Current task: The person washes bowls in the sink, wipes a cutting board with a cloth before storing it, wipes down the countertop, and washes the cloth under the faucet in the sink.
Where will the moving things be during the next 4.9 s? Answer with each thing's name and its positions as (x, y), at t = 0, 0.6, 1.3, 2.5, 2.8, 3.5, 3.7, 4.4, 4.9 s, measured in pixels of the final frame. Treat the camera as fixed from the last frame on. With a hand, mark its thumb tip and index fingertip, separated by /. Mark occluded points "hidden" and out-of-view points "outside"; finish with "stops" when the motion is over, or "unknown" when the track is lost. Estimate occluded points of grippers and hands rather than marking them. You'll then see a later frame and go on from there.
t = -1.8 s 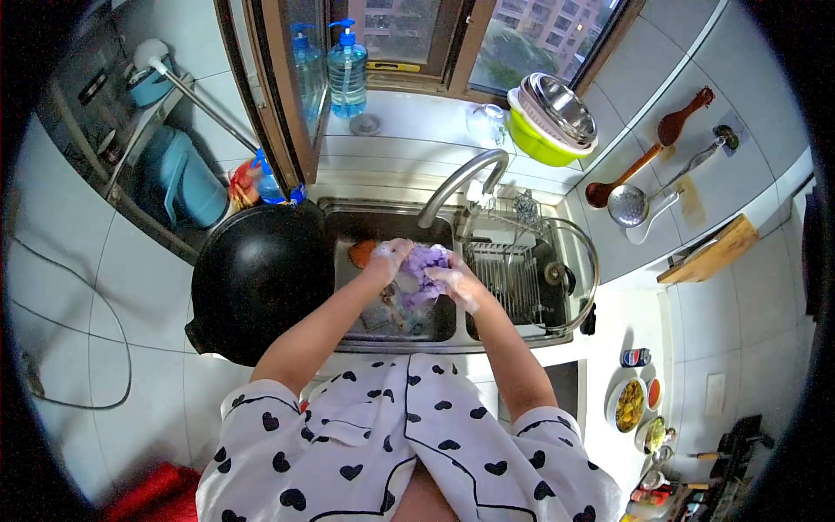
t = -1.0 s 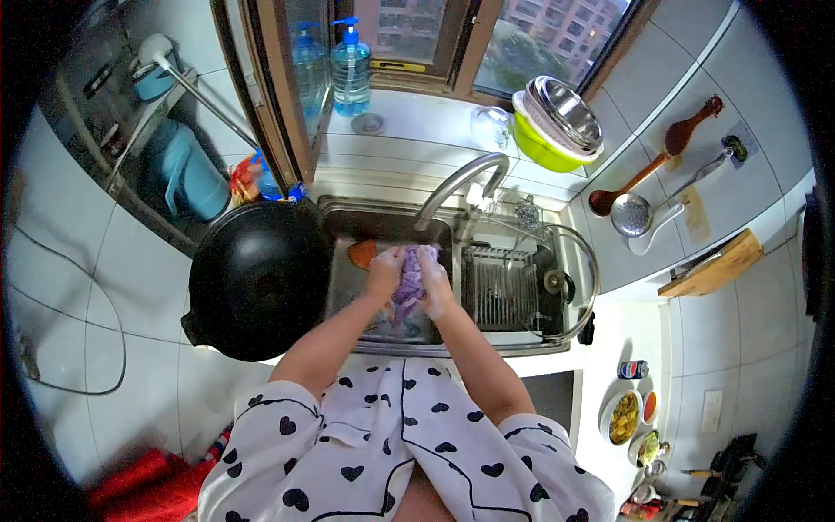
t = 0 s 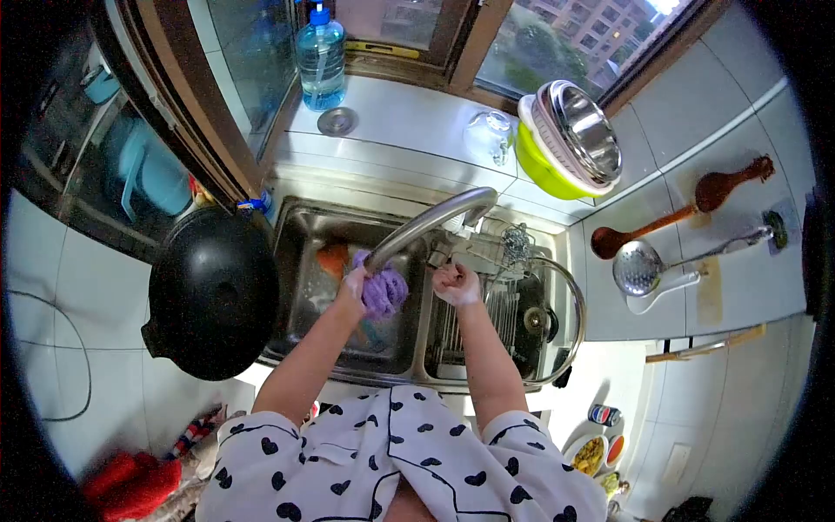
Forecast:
purple cloth: (381, 290) (387, 276) (353, 254) (371, 267) (380, 273) (361, 256) (348, 253) (343, 254) (374, 267)
left hand: (374, 266)/(385, 265) (378, 244)/(385, 248) (358, 255)/(352, 249) (370, 257)/(375, 259) (378, 265)/(381, 259) (367, 275)/(357, 258) (371, 274)/(364, 265) (326, 252)/(323, 249) (375, 271)/(370, 259)
right hand: (458, 262)/(457, 271) (453, 267)/(457, 280) (384, 260)/(379, 260) (458, 265)/(457, 268) (453, 268)/(457, 272) (372, 236)/(358, 240) (361, 245)/(351, 252) (358, 238)/(352, 240) (383, 254)/(368, 260)

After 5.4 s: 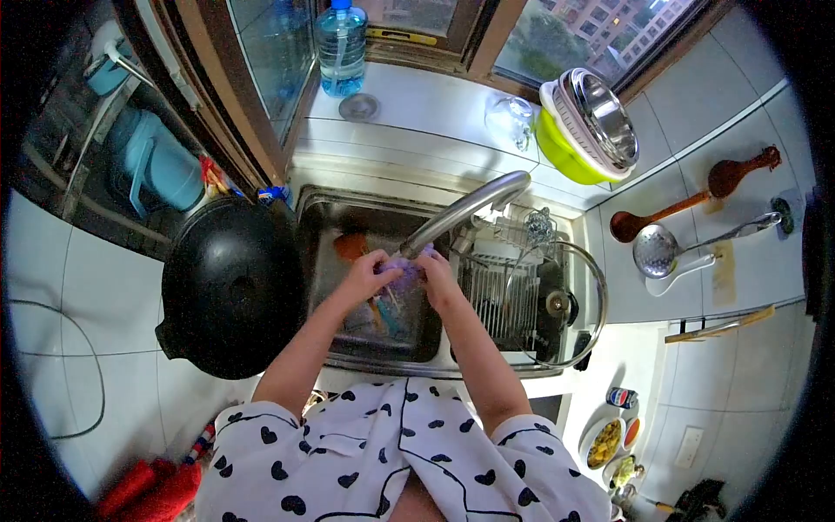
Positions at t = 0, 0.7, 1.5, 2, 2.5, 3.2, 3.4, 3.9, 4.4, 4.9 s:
purple cloth: (402, 273) (402, 272) (390, 291) (395, 284) (401, 277) (389, 276) (399, 267) (396, 271) (389, 256) (394, 269)
left hand: (395, 272)/(390, 264) (384, 264)/(384, 256) (392, 251)/(389, 257) (411, 267)/(402, 262) (403, 276)/(393, 272) (394, 239)/(386, 240) (408, 263)/(395, 251) (408, 275)/(391, 246) (400, 259)/(389, 245) (396, 254)/(391, 241)
right hand: (420, 246)/(412, 255) (402, 259)/(401, 256) (394, 252)/(384, 264) (394, 265)/(392, 266) (413, 245)/(403, 252) (394, 258)/(382, 264) (400, 261)/(390, 265) (410, 253)/(392, 262) (393, 241)/(389, 244) (402, 251)/(393, 252)

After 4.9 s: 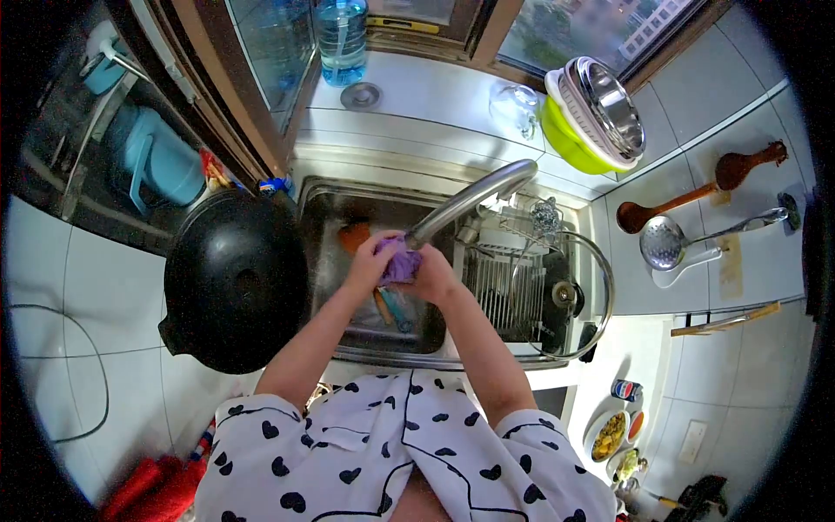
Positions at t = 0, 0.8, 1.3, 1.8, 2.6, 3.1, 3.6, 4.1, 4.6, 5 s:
purple cloth: (399, 260) (396, 256) (397, 257) (392, 267) (410, 271) (377, 246) (396, 274) (386, 250) (397, 260) (392, 247)
left hand: (401, 245)/(396, 232) (374, 236)/(379, 237) (396, 247)/(390, 237) (390, 232)/(389, 239) (398, 245)/(396, 239) (414, 258)/(405, 253) (404, 246)/(397, 235) (415, 255)/(409, 254) (390, 241)/(390, 234) (407, 253)/(393, 236)

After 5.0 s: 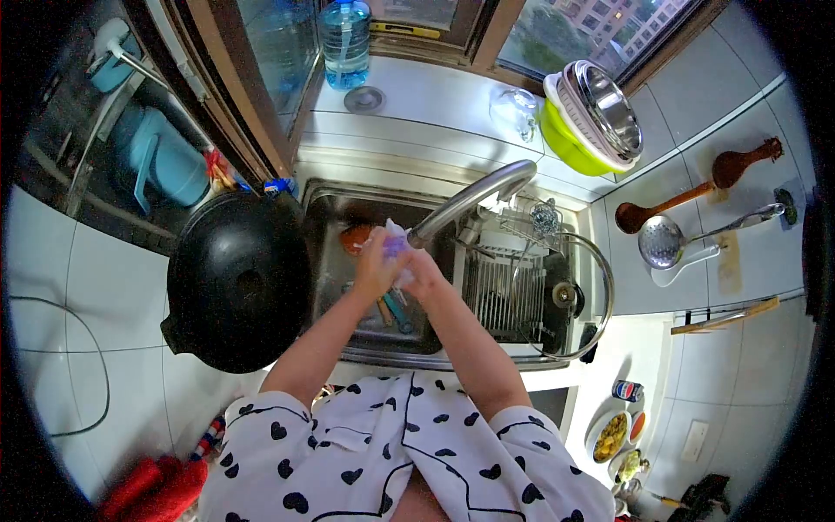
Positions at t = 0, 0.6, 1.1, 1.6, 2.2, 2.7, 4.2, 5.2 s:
purple cloth: (394, 247) (402, 256) (416, 265) (397, 243) (395, 255) (394, 274) (412, 264) (408, 263)
left hand: (409, 253)/(395, 236) (401, 245)/(392, 227) (415, 250)/(405, 224) (414, 244)/(406, 226) (377, 245)/(371, 236) (406, 237)/(403, 231) (398, 262)/(396, 245) (406, 246)/(399, 241)
right hand: (396, 240)/(387, 238) (422, 239)/(406, 237) (416, 238)/(397, 237) (408, 219)/(398, 223) (416, 241)/(412, 235) (413, 244)/(407, 248) (422, 255)/(418, 236) (415, 235)/(408, 243)

